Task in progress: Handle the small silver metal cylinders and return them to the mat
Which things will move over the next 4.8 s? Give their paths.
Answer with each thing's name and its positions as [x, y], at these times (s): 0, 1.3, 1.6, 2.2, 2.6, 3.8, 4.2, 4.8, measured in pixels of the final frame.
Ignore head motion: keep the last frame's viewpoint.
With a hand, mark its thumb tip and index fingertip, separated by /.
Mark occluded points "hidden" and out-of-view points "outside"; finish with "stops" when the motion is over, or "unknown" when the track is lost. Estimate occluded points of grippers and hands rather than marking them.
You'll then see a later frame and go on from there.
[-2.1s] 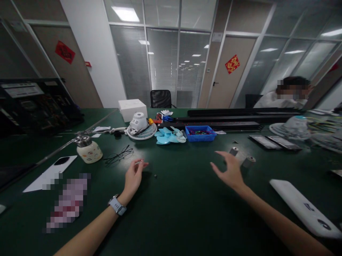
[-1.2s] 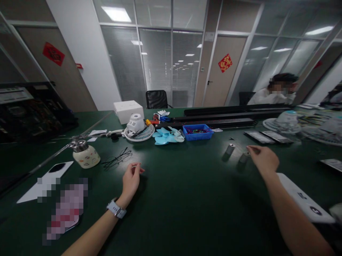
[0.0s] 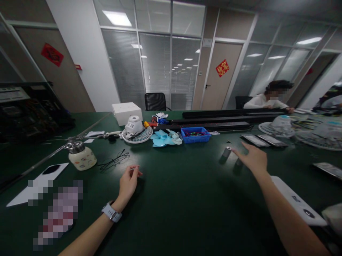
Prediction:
small silver metal cylinder: [227, 151] [169, 174] [169, 174] [180, 165] hidden [220, 147] stops
small silver metal cylinder: [239, 162] [239, 162] [239, 162] [239, 162] [239, 162] [239, 162] [239, 162] [223, 163]
left hand: [139, 166]/[139, 167] [168, 171]/[170, 169] [167, 168]/[169, 169] [154, 174]/[155, 172] [154, 173]/[155, 171] [146, 164]/[148, 167] [147, 165]/[148, 169] [148, 166]/[149, 169]
right hand: [233, 150]/[241, 144] [164, 179]/[163, 163] [163, 180]/[162, 165] [178, 169]/[176, 161] [217, 149]/[216, 142] [221, 142]/[222, 142] [221, 140]/[221, 141] [222, 143]/[225, 140]

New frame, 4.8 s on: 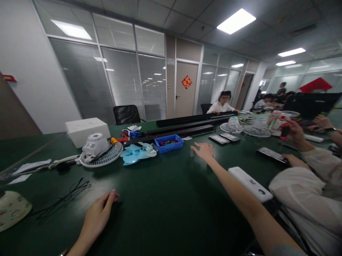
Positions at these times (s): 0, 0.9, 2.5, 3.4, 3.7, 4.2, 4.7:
small silver metal cylinder: [199, 164] [172, 174] [139, 196] [192, 164] [203, 157] stops
tiny dark metal cap: hidden hidden hidden hidden [120, 203] [128, 200] [203, 151]
left hand: [116, 193]/[119, 196] [127, 199]/[129, 192] [125, 200]/[118, 197] [123, 197]/[120, 195] [107, 190]/[113, 193] [109, 198]/[108, 200] [112, 198]/[109, 197]
right hand: [193, 147]/[196, 144] [170, 181]/[169, 169] [134, 212]/[134, 189] unknown

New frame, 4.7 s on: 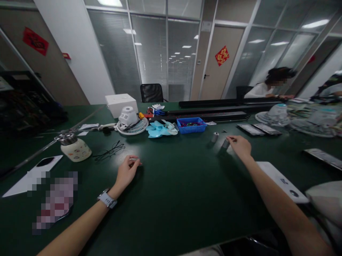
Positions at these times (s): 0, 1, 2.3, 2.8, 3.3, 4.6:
small silver metal cylinder: [215, 137] [218, 134] [152, 168] [168, 162] [232, 147] [226, 148]
left hand: [140, 159]/[138, 158] [141, 160]/[138, 157] [150, 162]/[152, 163] [146, 166]/[146, 167] [146, 165]/[147, 164] [146, 167]/[146, 164]
right hand: [228, 137]/[229, 137] [214, 137]/[216, 131] [150, 174]/[147, 159] [168, 167]/[164, 154] [225, 147]/[236, 134] [222, 150]/[224, 143]

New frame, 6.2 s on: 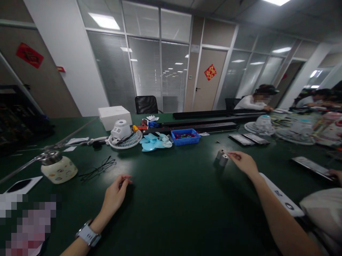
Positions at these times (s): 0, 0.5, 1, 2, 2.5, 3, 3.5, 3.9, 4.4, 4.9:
small silver metal cylinder: [220, 154] [220, 154] [204, 154] [143, 189] [190, 157] [208, 154] stops
tiny dark metal cap: [227, 154] hidden hidden hidden hidden [136, 184] [154, 170] hidden hidden hidden
left hand: [128, 178]/[130, 176] [129, 178]/[131, 177] [130, 178]/[133, 176] [136, 183]/[138, 182] [137, 184]/[138, 180] [129, 175]/[133, 175] [128, 177]/[131, 176] stops
right hand: [228, 155]/[228, 155] [219, 153]/[225, 145] [200, 153]/[205, 144] [142, 193]/[143, 182] [189, 158]/[189, 155] [168, 165]/[168, 158] [157, 169]/[157, 168] [215, 144]/[214, 144] [214, 146]/[213, 147] [219, 159]/[222, 151]

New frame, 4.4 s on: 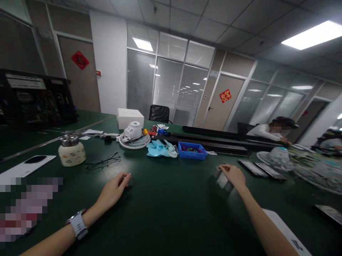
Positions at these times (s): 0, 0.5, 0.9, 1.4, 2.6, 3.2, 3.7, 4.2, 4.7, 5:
small silver metal cylinder: [229, 186] [230, 182] [179, 178] [143, 189] [222, 178] stops
tiny dark metal cap: hidden hidden hidden hidden [134, 184] [134, 184] [139, 186] [223, 174] hidden hidden
left hand: [130, 176]/[130, 178] [131, 177]/[130, 178] [139, 182]/[141, 178] [141, 185]/[145, 182] [124, 176]/[130, 178] [123, 179]/[120, 188] [124, 180]/[120, 190] stops
right hand: [221, 166]/[220, 167] [224, 182]/[229, 174] [174, 184]/[180, 167] [137, 197]/[141, 176] [216, 178]/[226, 167] [134, 185]/[137, 182] [142, 187]/[142, 184] [224, 173]/[225, 175] stops

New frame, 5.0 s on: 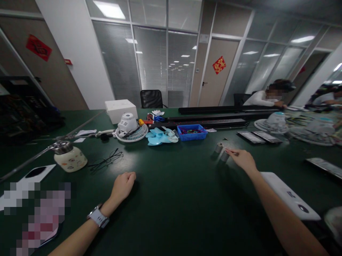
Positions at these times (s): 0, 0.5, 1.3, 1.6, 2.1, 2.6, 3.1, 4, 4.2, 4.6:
small silver metal cylinder: [219, 148] [222, 145] [149, 179] [149, 179] [159, 172] [217, 145] stops
tiny dark metal cap: hidden hidden hidden hidden hidden hidden [138, 179] [218, 140] hidden hidden
left hand: [133, 175]/[131, 184] [134, 175]/[131, 184] [143, 178]/[144, 169] [145, 177]/[140, 171] [140, 176]/[136, 172] [141, 177]/[139, 167] [128, 166]/[130, 167] [131, 167]/[133, 167] stops
right hand: [227, 150]/[227, 150] [218, 147]/[221, 143] [145, 186]/[143, 178] [144, 187]/[143, 178] [156, 179]/[157, 171] [215, 145]/[217, 143] [139, 183]/[141, 172] [220, 140]/[219, 140] [218, 141]/[219, 141] [220, 149]/[223, 143]

